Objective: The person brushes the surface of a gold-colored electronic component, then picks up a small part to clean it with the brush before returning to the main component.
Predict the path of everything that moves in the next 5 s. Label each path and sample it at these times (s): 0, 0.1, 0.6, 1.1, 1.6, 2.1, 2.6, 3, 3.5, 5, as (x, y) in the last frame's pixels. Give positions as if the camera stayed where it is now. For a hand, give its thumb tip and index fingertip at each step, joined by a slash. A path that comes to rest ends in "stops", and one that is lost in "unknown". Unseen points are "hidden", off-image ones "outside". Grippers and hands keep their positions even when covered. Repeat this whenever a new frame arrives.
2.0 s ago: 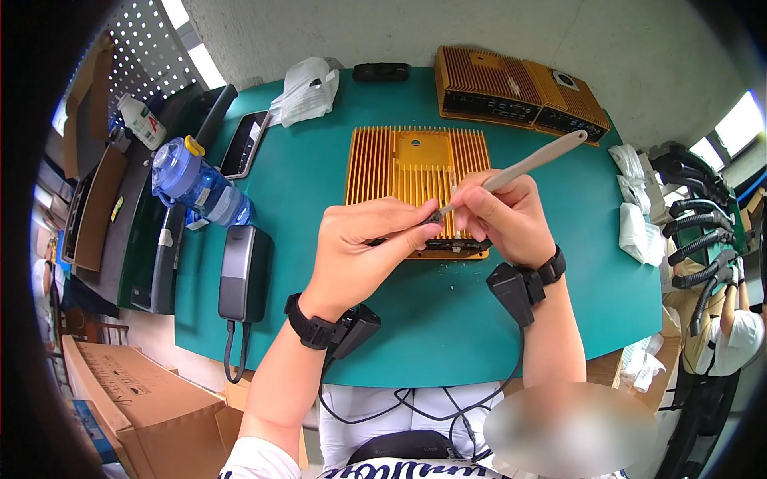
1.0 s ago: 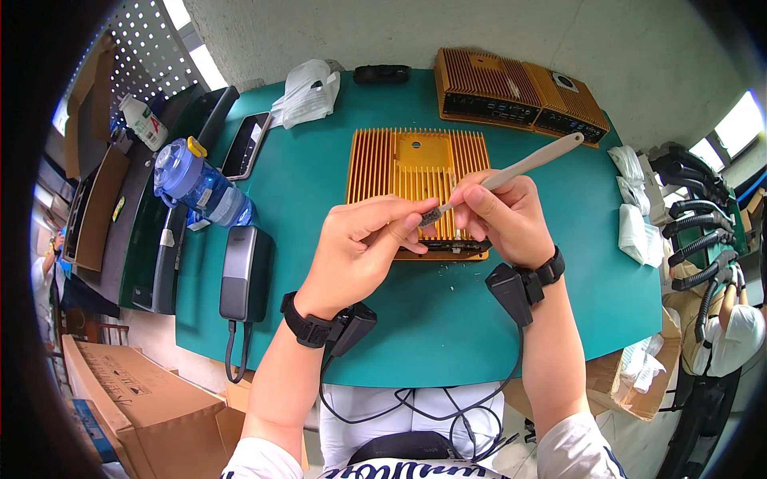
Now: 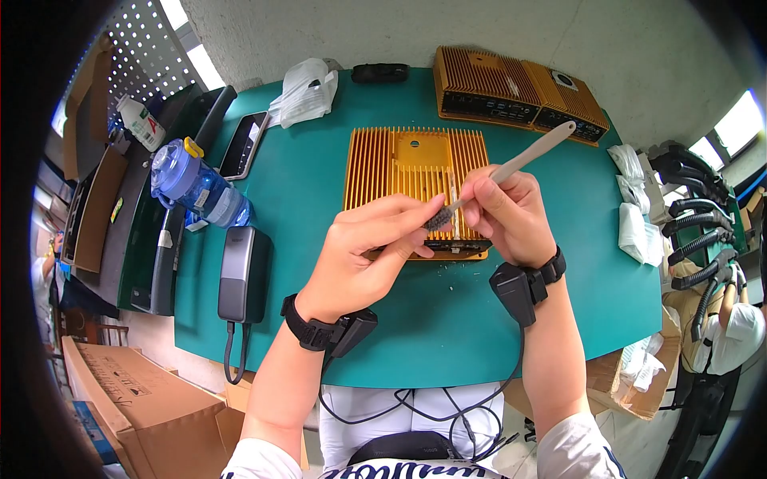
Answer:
grey toothbrush: (503, 172) (503, 172) (505, 174) (504, 182) (497, 189) (496, 191) (493, 194) (493, 190) (494, 178) (491, 191)
left hand: (412, 232)/(445, 202) (413, 232)/(444, 204) (422, 241)/(437, 194) (420, 228)/(429, 177) (421, 215)/(426, 172) (415, 210)/(424, 172) (412, 211)/(420, 174) (403, 209)/(420, 176) (417, 206)/(425, 178) (402, 207)/(420, 179)
right hand: (482, 181)/(460, 193) (478, 182)/(459, 195) (480, 183)/(459, 194) (479, 185)/(459, 189) (468, 192)/(450, 190) (459, 192)/(444, 192) (453, 196)/(439, 195) (455, 190)/(440, 188) (466, 173)/(449, 180) (453, 186)/(439, 189)

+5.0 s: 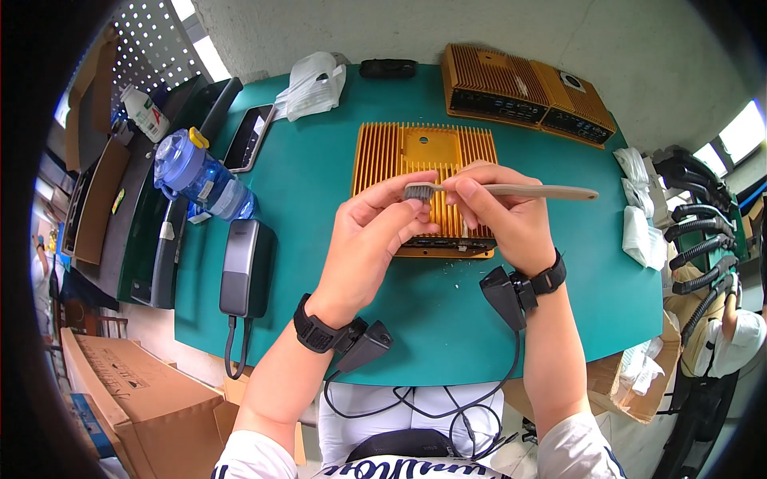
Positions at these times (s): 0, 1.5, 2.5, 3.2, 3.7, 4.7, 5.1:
grey toothbrush: (501, 189) (509, 178) (510, 182) (509, 189) (510, 187) (517, 189) (518, 186)
left hand: (411, 203)/(430, 176) (414, 193)/(434, 183) (425, 202)/(435, 191) (422, 199)/(431, 201) (426, 203)/(432, 206) (434, 209)/(442, 204) (427, 210)/(443, 189)
right hand: (464, 183)/(449, 186) (481, 168)/(458, 182) (477, 175)/(454, 190) (463, 189)/(447, 192) (454, 208)/(451, 185) (455, 202)/(454, 203) (459, 193)/(459, 198)

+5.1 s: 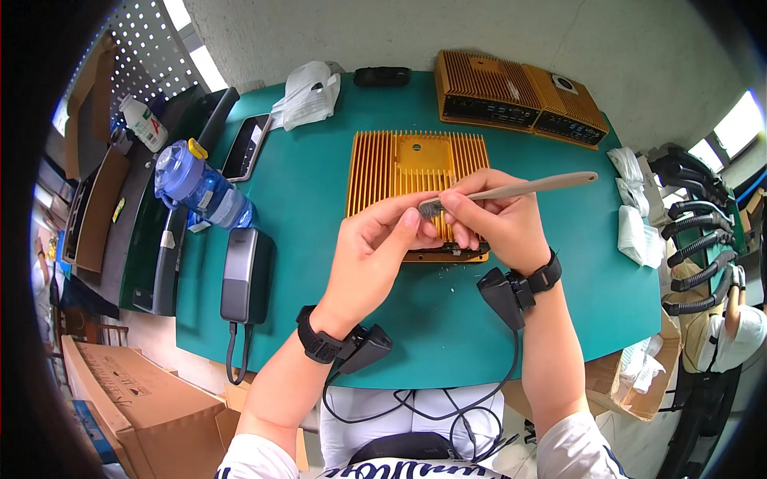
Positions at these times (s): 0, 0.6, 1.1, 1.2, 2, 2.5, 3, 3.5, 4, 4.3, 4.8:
grey toothbrush: (508, 190) (509, 188) (509, 193) (509, 194) (489, 184) (517, 163) (518, 163) (518, 172) (525, 170) stops
left hand: (420, 216)/(435, 195) (421, 217)/(438, 194) (423, 215)/(437, 200) (422, 213)/(437, 201) (410, 206)/(414, 186) (378, 186)/(388, 174) (381, 189)/(391, 177) (383, 189)/(394, 178) unknown
right hand: (451, 199)/(451, 203) (455, 197)/(455, 202) (452, 202)/(451, 203) (453, 198)/(449, 202) (492, 164)/(475, 177) (536, 140)/(509, 159) (505, 145)/(500, 162) (472, 163)/(469, 170) (473, 161)/(480, 177) stops

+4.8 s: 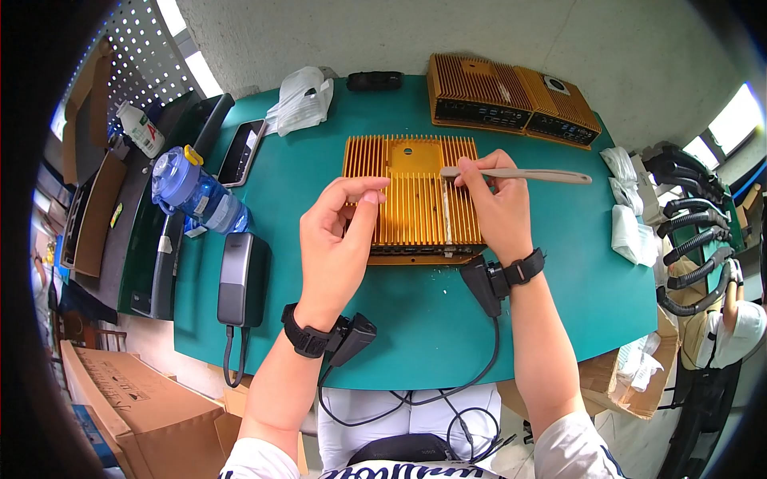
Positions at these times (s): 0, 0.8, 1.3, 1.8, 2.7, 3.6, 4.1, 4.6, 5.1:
right hand: (465, 161)/(472, 178) (463, 165)/(470, 184) (468, 165)/(477, 184) (464, 168)/(475, 185) (463, 168)/(473, 185) (479, 158)/(488, 171) (481, 158)/(492, 174) stops

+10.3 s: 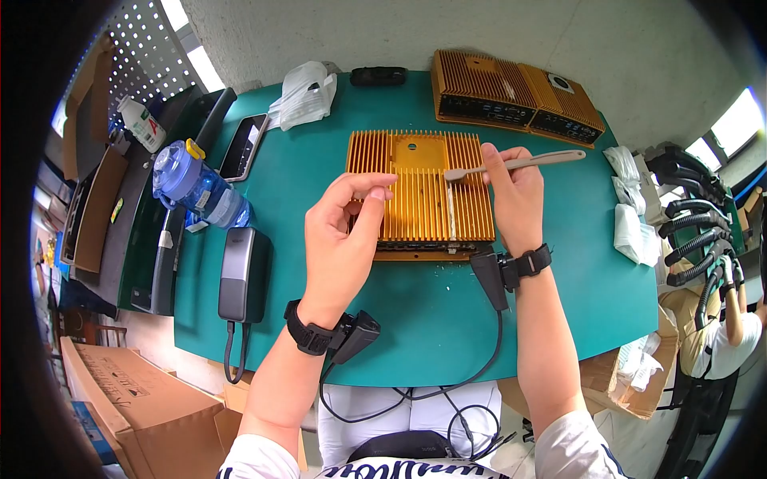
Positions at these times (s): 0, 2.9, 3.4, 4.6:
grey toothbrush: (515, 164) (499, 172) stops
right hand: (486, 147)/(493, 163) (484, 155)/(485, 165) (485, 157)/(483, 166) (485, 154)/(500, 177)

